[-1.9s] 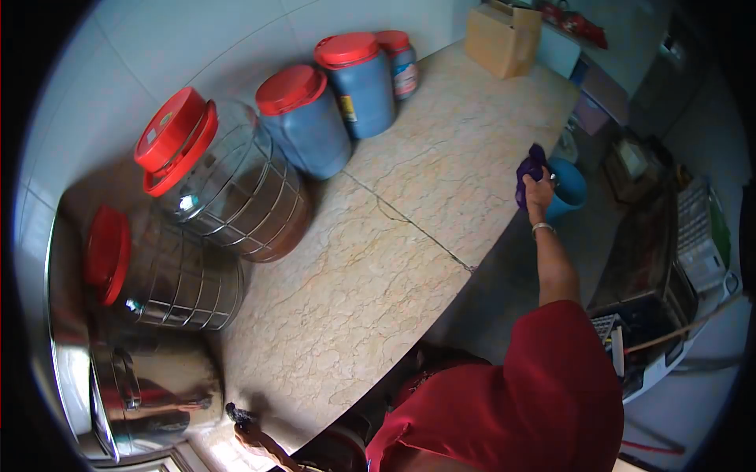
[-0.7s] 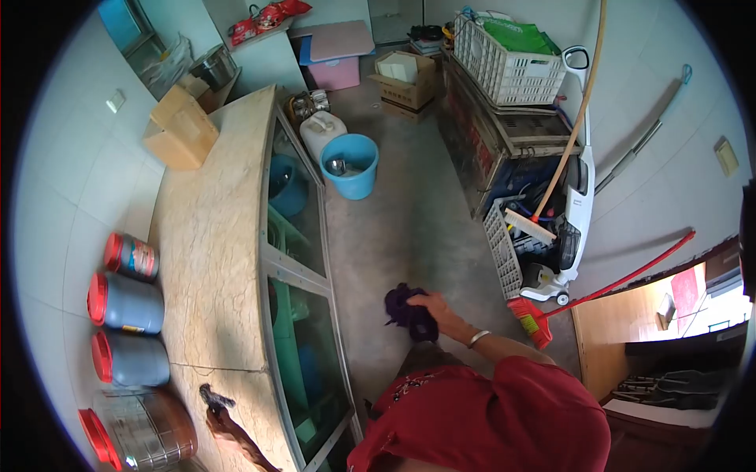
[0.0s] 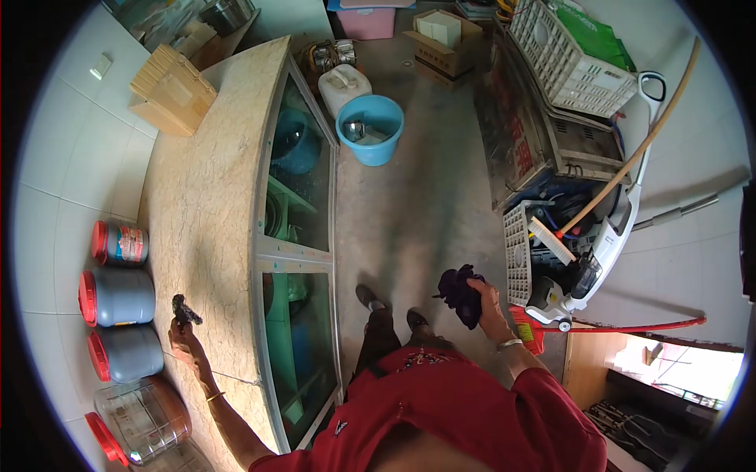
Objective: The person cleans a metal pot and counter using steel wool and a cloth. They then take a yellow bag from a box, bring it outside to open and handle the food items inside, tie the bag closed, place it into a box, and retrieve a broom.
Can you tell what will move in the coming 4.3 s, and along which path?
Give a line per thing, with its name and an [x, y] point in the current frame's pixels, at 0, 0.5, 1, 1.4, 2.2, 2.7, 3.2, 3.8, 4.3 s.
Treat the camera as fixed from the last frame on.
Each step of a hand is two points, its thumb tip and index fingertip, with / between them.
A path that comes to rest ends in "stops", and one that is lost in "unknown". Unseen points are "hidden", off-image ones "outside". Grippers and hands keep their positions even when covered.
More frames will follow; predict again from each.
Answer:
purple cloth: [461, 294] [390, 221] [204, 178] stops
steel wool scrubber: [184, 312] [188, 283] stops
left hand: [186, 324]/[182, 320] [173, 279]/[161, 268] [204, 226]/[197, 211] [259, 112]/[253, 100] [365, 82]/[364, 78] [366, 55]/[363, 56] [381, 64]/[376, 69] [396, 40]/[393, 46] [398, 40]/[395, 46]
right hand: [473, 279]/[467, 279] [372, 195]/[372, 192] [240, 176]/[240, 150] [424, 131]/[422, 134] [462, 61]/[459, 64] [459, 29]/[459, 32] [462, 19]/[466, 23] [446, 21]/[450, 21] [431, 19]/[428, 21]

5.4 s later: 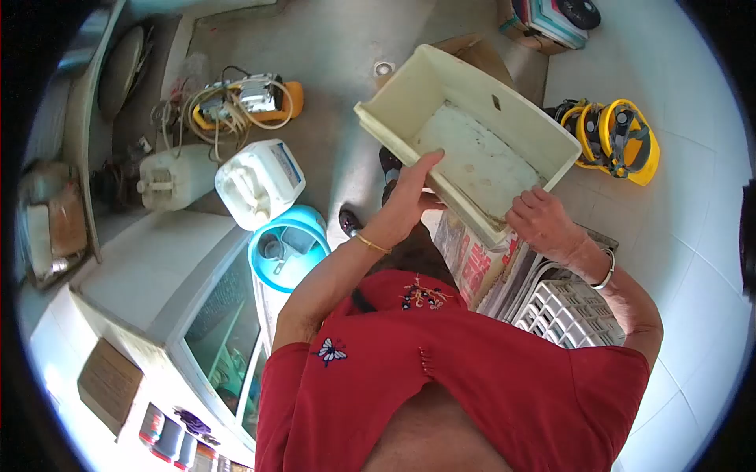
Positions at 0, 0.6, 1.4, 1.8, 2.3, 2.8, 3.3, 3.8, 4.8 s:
cream plastic bin: [468, 142] [300, 147] [230, 81] [240, 103] [264, 106] [263, 143] [285, 172] [304, 151] [362, 120]
left hand: [435, 158]/[439, 166] [301, 232]/[283, 198] [287, 321]/[193, 328] [294, 320]/[191, 330] [280, 312]/[214, 314] [222, 289]/[169, 262] [240, 261]/[217, 218] [213, 252]/[214, 231] [286, 252]/[290, 241]
right hand: [521, 225]/[521, 219] [430, 250]/[435, 193] [373, 158]/[373, 132] [361, 185]/[356, 152] [366, 178]/[364, 146] [333, 207]/[335, 154] [265, 196]/[270, 102] [302, 112]/[308, 57] [423, 80]/[436, 60]

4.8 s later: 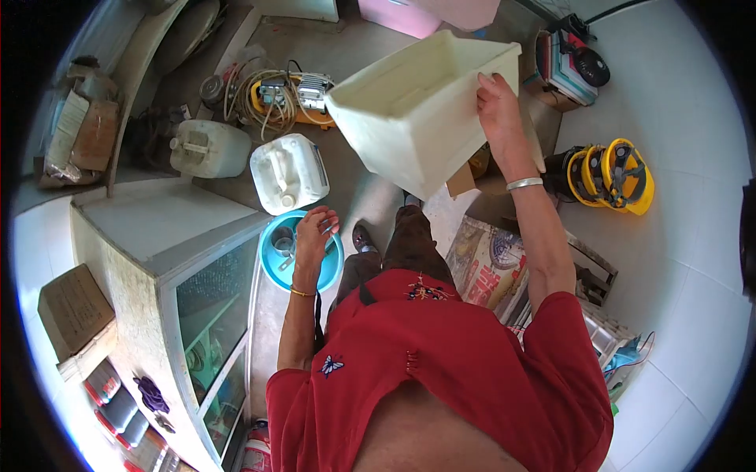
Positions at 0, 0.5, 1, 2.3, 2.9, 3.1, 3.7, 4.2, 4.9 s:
cream plastic bin: [419, 112] [400, 125] [394, 131] [350, 177] [341, 193] [349, 186] [360, 161] [349, 161] [324, 246]
yellow plastic bag of food: [478, 162] [478, 162] [478, 162] [478, 162] [465, 150] [465, 151] [491, 136] [490, 67] [262, 179]
left hand: [322, 214]/[326, 208] [332, 195]/[363, 208] [380, 225]/[381, 215] [334, 229]/[339, 229] [336, 226]/[332, 233] [345, 218]/[343, 225] [347, 220]/[348, 220] [332, 243]/[328, 239] [304, 243]/[307, 234]
right hand: [481, 76]/[486, 72] [444, 111]/[456, 95] [422, 132]/[429, 110] [467, 164]/[473, 163] [462, 159]/[469, 155] [464, 162]/[471, 160] [506, 138]/[509, 141] [524, 60]/[519, 60] [291, 174]/[267, 174]

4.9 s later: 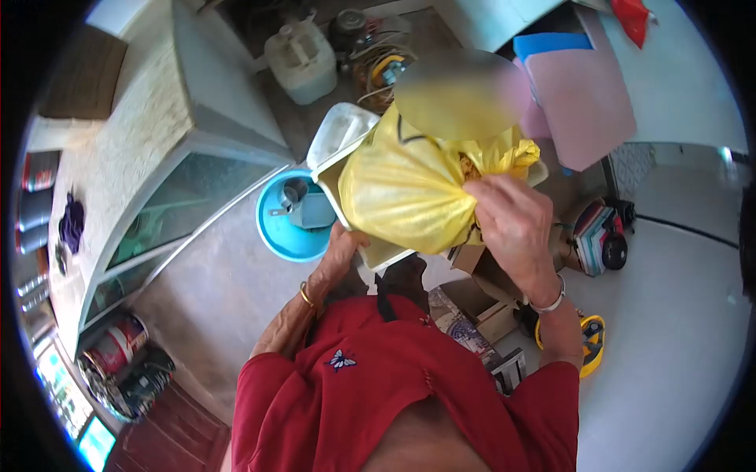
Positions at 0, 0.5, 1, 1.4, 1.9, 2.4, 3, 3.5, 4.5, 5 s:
cream plastic bin: [376, 242] [483, 70] [476, 50] [468, 43] [491, 71] [470, 71] [356, 88] [291, 163] [251, 328] [253, 325]
yellow plastic bag of food: [431, 165] [372, 167] [368, 154] [364, 151] [355, 158] [319, 178] [322, 204] [251, 286] [252, 345] [267, 333]
left hand: [363, 226]/[368, 220] [353, 215]/[358, 204] [353, 215]/[356, 201] [354, 205]/[359, 195] [354, 204]/[361, 195] [334, 212]/[345, 203] [303, 254]/[300, 234] [295, 341]/[289, 324] [278, 334]/[279, 333] [291, 327]/[294, 328]
right hand: [483, 199]/[477, 184] [441, 207]/[424, 191] [470, 156]/[469, 105] [454, 137]/[450, 79] [427, 197]/[430, 91] [401, 207]/[378, 110] [344, 179]/[337, 95] [277, 253]/[256, 210] [284, 248]/[288, 225] [294, 259]/[291, 238]

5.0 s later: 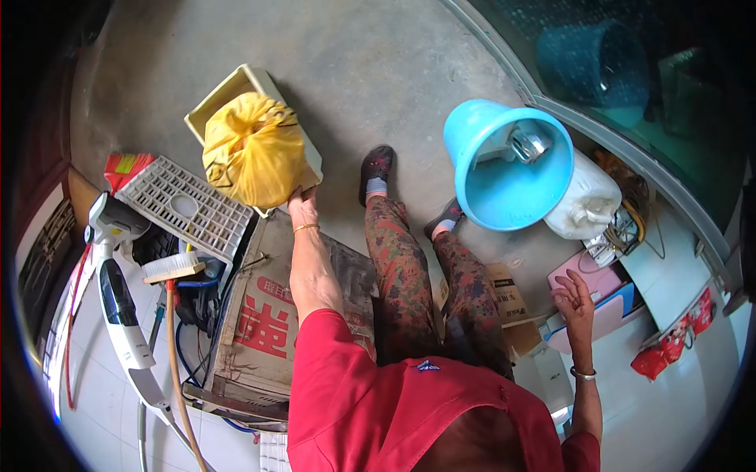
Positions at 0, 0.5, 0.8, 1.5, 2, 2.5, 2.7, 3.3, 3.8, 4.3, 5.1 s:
cream plastic bin: [250, 118] [280, 179] stops
yellow plastic bag of food: [254, 150] [266, 168] stops
large open cardboard box with black stripe: [510, 313] [510, 313] [510, 313] [499, 337] [508, 349] [533, 374] [541, 386] [606, 406] [622, 423] [623, 419] [594, 397]
left hand: [297, 185]/[292, 182] [277, 217]/[277, 217] [328, 207]/[322, 180] [525, 301]/[519, 280] [548, 315]/[545, 296] [532, 316]/[530, 299] [520, 304]/[518, 288] [596, 343]/[588, 323] [626, 407]/[619, 388] [627, 404]/[620, 383] [354, 281]/[355, 283]
right hand: [556, 299]/[569, 271] [539, 372]/[549, 364] [471, 375]/[478, 374] [492, 324]/[482, 327] [497, 336]/[492, 335] [511, 373]/[507, 374] [512, 388]/[513, 389] [554, 427]/[563, 425] [573, 451]/[576, 456] [580, 446]/[583, 451] [570, 425]/[575, 426]

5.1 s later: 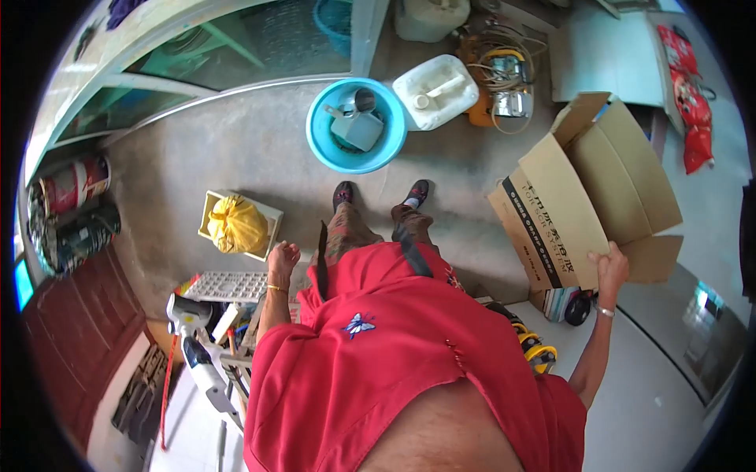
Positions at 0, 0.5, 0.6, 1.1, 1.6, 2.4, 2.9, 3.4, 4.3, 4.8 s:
large open cardboard box with black stripe: [585, 201] [568, 217] [564, 215] [532, 180] [470, 151] [432, 115] [431, 105] [554, 162] [536, 231] [521, 238]
left hand: [284, 241]/[286, 242] [287, 214]/[291, 213] [292, 208]/[293, 206] [524, 217]/[526, 176] [475, 170]/[461, 157] [329, 141]/[342, 133] [327, 141]/[339, 130] [438, 102]/[453, 105] [550, 228]/[559, 221] [328, 231]/[327, 239]
right hand: [595, 257]/[606, 254] [578, 268]/[589, 266] [576, 268]/[586, 264] [559, 214]/[562, 193] [506, 155]/[488, 134] [548, 194]/[548, 182] [528, 171]/[539, 155] [619, 252]/[630, 247] [531, 261]/[538, 261] [515, 231]/[516, 229]

